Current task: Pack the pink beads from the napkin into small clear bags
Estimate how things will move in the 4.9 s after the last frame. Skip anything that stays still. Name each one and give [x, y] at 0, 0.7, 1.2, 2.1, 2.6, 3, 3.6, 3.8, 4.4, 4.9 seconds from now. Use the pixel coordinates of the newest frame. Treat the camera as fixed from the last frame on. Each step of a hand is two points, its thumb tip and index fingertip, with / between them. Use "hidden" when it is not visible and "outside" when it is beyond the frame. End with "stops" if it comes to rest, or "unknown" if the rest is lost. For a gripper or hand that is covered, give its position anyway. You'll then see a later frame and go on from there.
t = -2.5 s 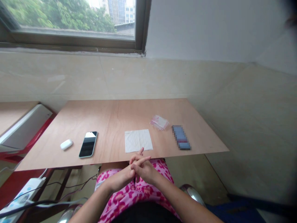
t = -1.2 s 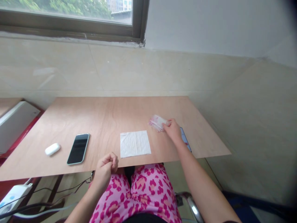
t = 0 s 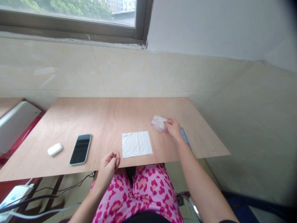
small clear zip bag: [160, 122] [129, 181] [131, 180] [131, 177] [131, 177] [130, 180] [131, 177] [131, 172] [129, 168] [125, 163]
left hand: [118, 158]/[119, 159] [129, 166]/[130, 167] [136, 172]/[133, 174] [130, 172]/[126, 178] [127, 167]/[123, 173] [128, 165]/[126, 174] [135, 178]/[131, 152] [129, 169]/[126, 148] [123, 155]/[123, 154] [120, 150]/[120, 152]
right hand: [164, 122]/[166, 119] [136, 161]/[136, 163] [130, 168]/[134, 170] [133, 172]/[135, 173] [134, 172]/[137, 174] [135, 168]/[131, 170] [135, 163]/[130, 165] [136, 161]/[132, 156] [136, 161]/[133, 153] [132, 158]/[128, 150]

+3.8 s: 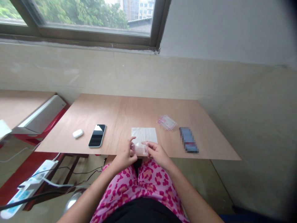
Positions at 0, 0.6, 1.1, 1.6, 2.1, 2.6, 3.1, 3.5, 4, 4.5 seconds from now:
small clear zip bag: [141, 149] [139, 146] [135, 144] [134, 136] [137, 133] [138, 134] [138, 133] [139, 132] [139, 130] [126, 124]
left hand: [137, 155]/[136, 138] [133, 142]/[133, 143] [131, 138]/[130, 141] [131, 130]/[129, 134] [137, 130]/[135, 130] [135, 132]/[135, 130] [133, 128]/[134, 127] [134, 127]/[137, 125] [133, 126]/[135, 123] [122, 120]/[122, 117]
right hand: [144, 148]/[141, 145] [143, 149]/[141, 143] [140, 146]/[137, 141] [140, 138]/[137, 134] [144, 135]/[141, 134] [144, 136]/[142, 135] [145, 136]/[143, 134] [144, 136]/[143, 134] [146, 135]/[144, 134] [150, 133]/[147, 133]

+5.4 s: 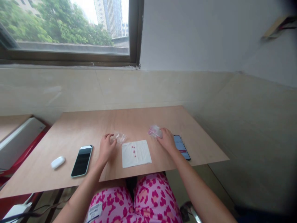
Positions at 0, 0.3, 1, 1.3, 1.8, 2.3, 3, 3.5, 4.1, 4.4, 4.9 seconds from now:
small clear zip bag: [156, 131] [156, 131] [126, 167] [126, 161] [124, 160] [127, 172] [127, 171] [126, 173] [126, 171] [125, 163] [124, 154]
left hand: [115, 140]/[114, 135] [113, 153]/[114, 149] [122, 163]/[124, 160] [121, 159]/[123, 157] [121, 158]/[117, 153] [127, 167]/[125, 177] [126, 171]/[124, 179] [124, 170]/[122, 177] [130, 178]/[128, 160] [120, 170]/[120, 153] [119, 149]/[121, 150]
right hand: [160, 137]/[160, 130] [159, 134]/[160, 130] [126, 175]/[126, 158] [130, 160]/[130, 162] [129, 162]/[130, 165] [125, 175]/[128, 175] [130, 173]/[131, 175] [130, 174]/[127, 177] [129, 166]/[125, 168] [129, 165]/[127, 160] [128, 155]/[126, 151]

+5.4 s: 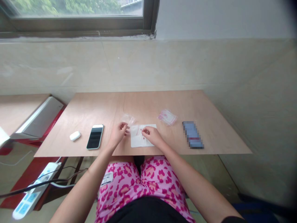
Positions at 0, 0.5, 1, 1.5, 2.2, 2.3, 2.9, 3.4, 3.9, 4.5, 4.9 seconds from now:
small clear zip bag: [135, 131] [136, 128] [134, 127] [134, 123] [134, 125] [133, 121] [128, 117] [127, 119] stops
small clear zip bag: hidden hidden hidden hidden hidden hidden [168, 116] [166, 116] [166, 115] [166, 118] [137, 144]
left hand: [128, 125]/[129, 125] [134, 122]/[135, 124] [130, 119]/[131, 121] [130, 116]/[131, 119] [135, 119]/[135, 120] [132, 115]/[133, 115] [125, 114]/[127, 113] [126, 118]/[125, 113] [125, 139]/[125, 135] [128, 140]/[130, 139] [135, 144]/[136, 137]
right hand: [142, 133]/[142, 133] [143, 133]/[142, 133] [149, 125]/[149, 126] [149, 125]/[150, 127] [148, 127]/[148, 129] [148, 127]/[148, 129] [147, 128]/[147, 129] [168, 120]/[170, 113] [170, 122]/[171, 115] [165, 126]/[165, 119] [138, 151]/[138, 135]

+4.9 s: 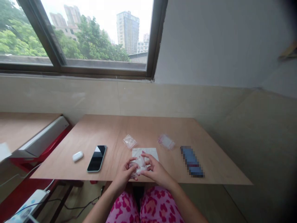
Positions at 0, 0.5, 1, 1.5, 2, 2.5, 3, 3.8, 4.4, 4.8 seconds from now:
small clear zip bag: [140, 164] [137, 161] [141, 171] [140, 177] [139, 173] [139, 174] [138, 175] [141, 170] [138, 170] [136, 164]
left hand: [138, 163]/[138, 158] [135, 161]/[132, 152] [140, 168]/[139, 174] [140, 171]/[139, 178] [141, 173]/[139, 178] [138, 177]/[136, 182] [136, 172]/[134, 178] [141, 179]/[139, 159] [130, 172]/[135, 164] [130, 161]/[131, 158]
right hand: [141, 171]/[141, 156] [141, 168]/[143, 170] [140, 175]/[143, 178] [139, 176]/[141, 184] [140, 175]/[141, 179] [141, 178]/[142, 181] [142, 176]/[138, 177] [145, 169]/[137, 168] [142, 170]/[138, 172] [141, 169]/[139, 161]

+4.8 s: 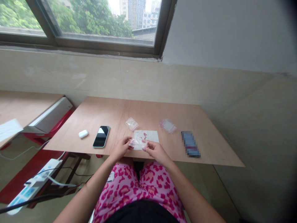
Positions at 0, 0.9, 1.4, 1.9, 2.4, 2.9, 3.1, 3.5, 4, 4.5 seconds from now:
small clear zip bag: [138, 144] [133, 136] [138, 133] [134, 123] stops
left hand: [132, 141]/[134, 139] [129, 132]/[128, 134] [137, 127]/[135, 129] [131, 116]/[130, 119] [130, 117]/[130, 117] [128, 120]/[128, 117] [130, 124]/[128, 119] [132, 130]/[128, 115] [134, 126]/[131, 114] [134, 128]/[131, 115]
right hand: [143, 148]/[141, 141] [147, 140]/[145, 138] [149, 139]/[147, 137] [154, 135]/[151, 134] [155, 135]/[153, 134] [146, 128]/[144, 127] [146, 128]/[146, 129] [148, 130]/[146, 131] [148, 133]/[146, 133] [147, 133]/[145, 133]

